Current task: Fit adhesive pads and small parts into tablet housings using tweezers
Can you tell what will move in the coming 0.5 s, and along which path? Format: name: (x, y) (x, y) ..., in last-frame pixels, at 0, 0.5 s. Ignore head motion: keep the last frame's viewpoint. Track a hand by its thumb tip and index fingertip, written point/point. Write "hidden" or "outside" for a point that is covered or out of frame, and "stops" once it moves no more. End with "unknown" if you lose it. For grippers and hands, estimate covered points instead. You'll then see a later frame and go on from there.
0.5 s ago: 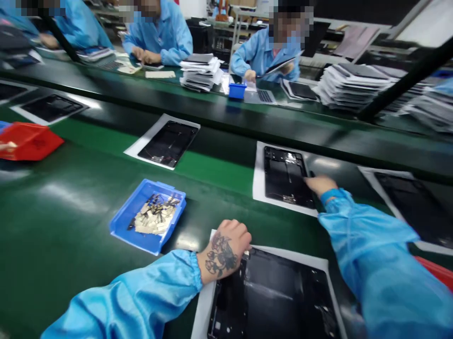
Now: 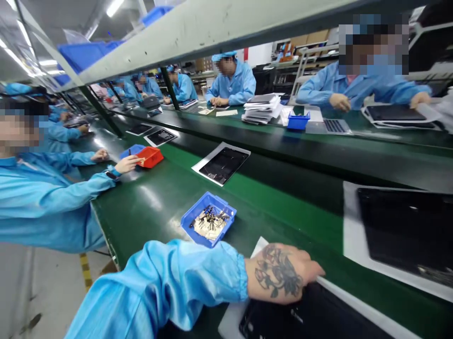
black tablet housing on white sheet: (311, 318) (308, 207)
left hand: (306, 280)/(316, 274) (309, 167)/(314, 157)

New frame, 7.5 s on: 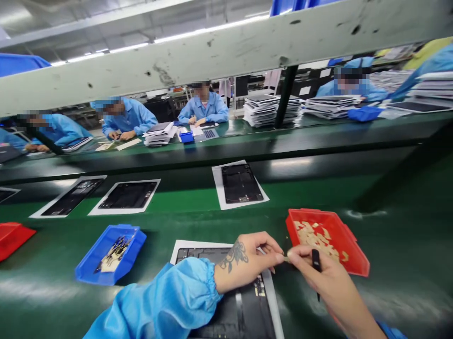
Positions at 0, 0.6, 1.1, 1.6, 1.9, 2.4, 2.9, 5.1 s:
black tweezers: (316, 266) (343, 254) (358, 256) (375, 256) (364, 257) (345, 258) (343, 260) (204, 277)
small black and yellow adhesive flex part: (286, 258) (312, 241) (317, 239) (333, 235) (327, 238) (317, 236) (315, 241) (196, 255)
left hand: (291, 259)/(281, 255) (321, 239)/(308, 239) (311, 235)/(304, 241) (323, 231)/(330, 237) (330, 241)/(323, 241) (317, 238)/(321, 239) (314, 245)/(319, 248) (191, 257)/(204, 246)
right hand: (288, 253)/(287, 259) (317, 242)/(314, 246) (331, 239)/(328, 243) (350, 238)/(341, 240) (337, 240)/(331, 240) (323, 245)/(317, 239) (319, 247)/(314, 251) (214, 284)/(196, 281)

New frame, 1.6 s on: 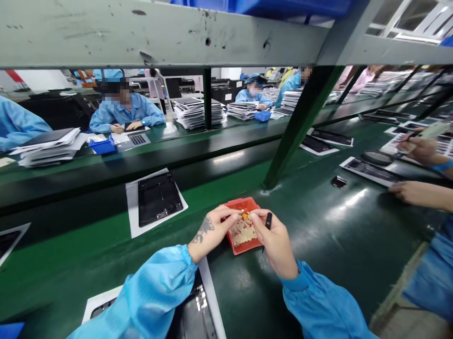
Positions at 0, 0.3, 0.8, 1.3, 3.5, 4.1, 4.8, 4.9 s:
black tweezers: (268, 222) (263, 226) (253, 232) (252, 234) outside outside (141, 306) (150, 298)
small black and yellow adhesive flex part: (245, 216) (240, 221) (234, 222) (233, 227) (80, 322) (77, 329) (106, 300) (111, 296)
left hand: (238, 215)/(243, 218) (240, 223)/(238, 225) (233, 224)/(236, 224) (232, 231)/(236, 232) (68, 332)/(98, 299) (71, 335)/(101, 302) outside/(112, 286) outside/(116, 297)
right hand: (254, 214)/(251, 217) (246, 220)/(245, 220) (239, 228)/(236, 224) (237, 231)/(235, 235) outside outside unknown

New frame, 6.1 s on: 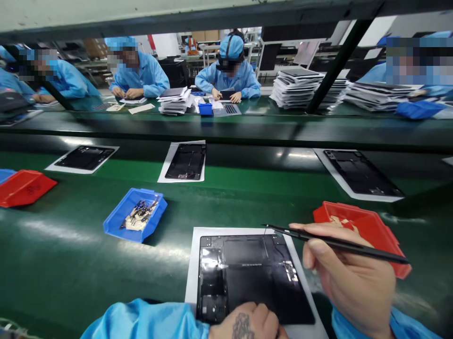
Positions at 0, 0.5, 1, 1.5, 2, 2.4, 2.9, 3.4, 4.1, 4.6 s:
black tweezers: (336, 244) (295, 226) (238, 223) (236, 224) (238, 228) (237, 228) (235, 230) (235, 230) (234, 230) (233, 234)
small black and yellow adhesive flex part: (265, 227) (250, 232) (219, 236) (216, 236) (218, 240) stops
left hand: (276, 330)/(277, 327) (221, 244)/(221, 239) (214, 252)/(220, 250) (212, 255)/(221, 249) (212, 259)/(220, 251) (211, 258)/(218, 251) (211, 257)/(217, 253) (211, 256)/(216, 254) (211, 253)/(214, 241) (212, 251)/(214, 241)
right hand: (309, 239)/(307, 230) (280, 227)/(285, 222) (235, 219)/(239, 221) (230, 221)/(234, 224) (229, 227)/(232, 229) (228, 229)/(230, 232) (227, 231)/(229, 234) (226, 231)/(228, 234) (225, 231)/(227, 233) (224, 234)/(225, 236)

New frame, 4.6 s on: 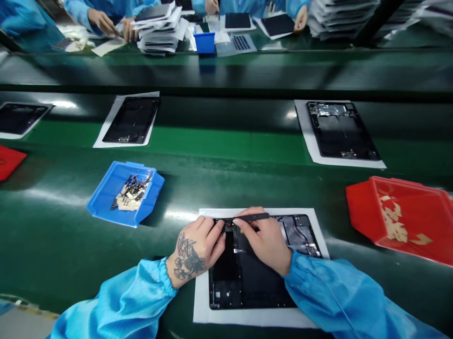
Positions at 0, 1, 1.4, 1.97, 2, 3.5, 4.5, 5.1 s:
black tweezers: (248, 218) (259, 222) (253, 224) (257, 211) (257, 211) (256, 216) (253, 213) (245, 227)
left hand: (222, 234)/(224, 223) (223, 235)/(224, 223) (226, 241)/(229, 226) (225, 242)/(229, 226) (225, 241)/(229, 226) (226, 242)/(231, 221) (226, 240)/(233, 220) (224, 241)/(230, 228)
right hand: (237, 218)/(238, 218) (249, 220)/(249, 218) (242, 224)/(243, 224) (247, 211)/(250, 211) (247, 210)/(250, 210) (245, 217)/(245, 216) (245, 215)/(241, 210) (236, 228)/(233, 225)

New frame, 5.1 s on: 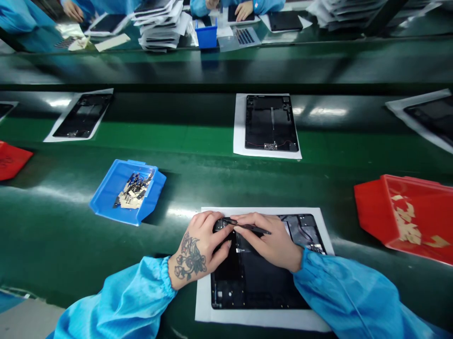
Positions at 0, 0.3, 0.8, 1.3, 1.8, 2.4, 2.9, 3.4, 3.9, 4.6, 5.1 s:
black tablet housing on white sheet: (267, 263) (267, 263) (267, 263) (267, 263) (267, 263) (267, 263) (267, 263) (267, 263) (268, 268) (262, 241) (228, 145)
black tablet housing on white sheet: (270, 122) (270, 122) (270, 122) (270, 122) (270, 122) (270, 122) (227, 121) (219, 121) (240, 128) (281, 118) (410, 58)
black tweezers: (249, 227) (258, 212) (260, 209) (264, 207) (263, 208) (285, 194) (256, 128) hidden hidden hidden (419, 87)
left hand: (227, 241)/(234, 227) (228, 242)/(234, 223) (228, 241)/(233, 220) (229, 242)/(236, 222) (225, 235)/(235, 222) (224, 233)/(235, 222) (224, 230)/(233, 222) (212, 219)/(226, 210) (215, 218)/(227, 213) (238, 189)/(235, 193) (222, 98)/(219, 100)
right hand: (240, 228)/(236, 225) (247, 210)/(248, 212) (250, 207)/(253, 210) (255, 205)/(256, 209) (256, 204)/(257, 210) (276, 185)/(267, 194) (250, 129)/(256, 130) (242, 131)/(249, 132) (264, 135)/(265, 141) (294, 124)/(302, 132) (387, 93)/(384, 102)

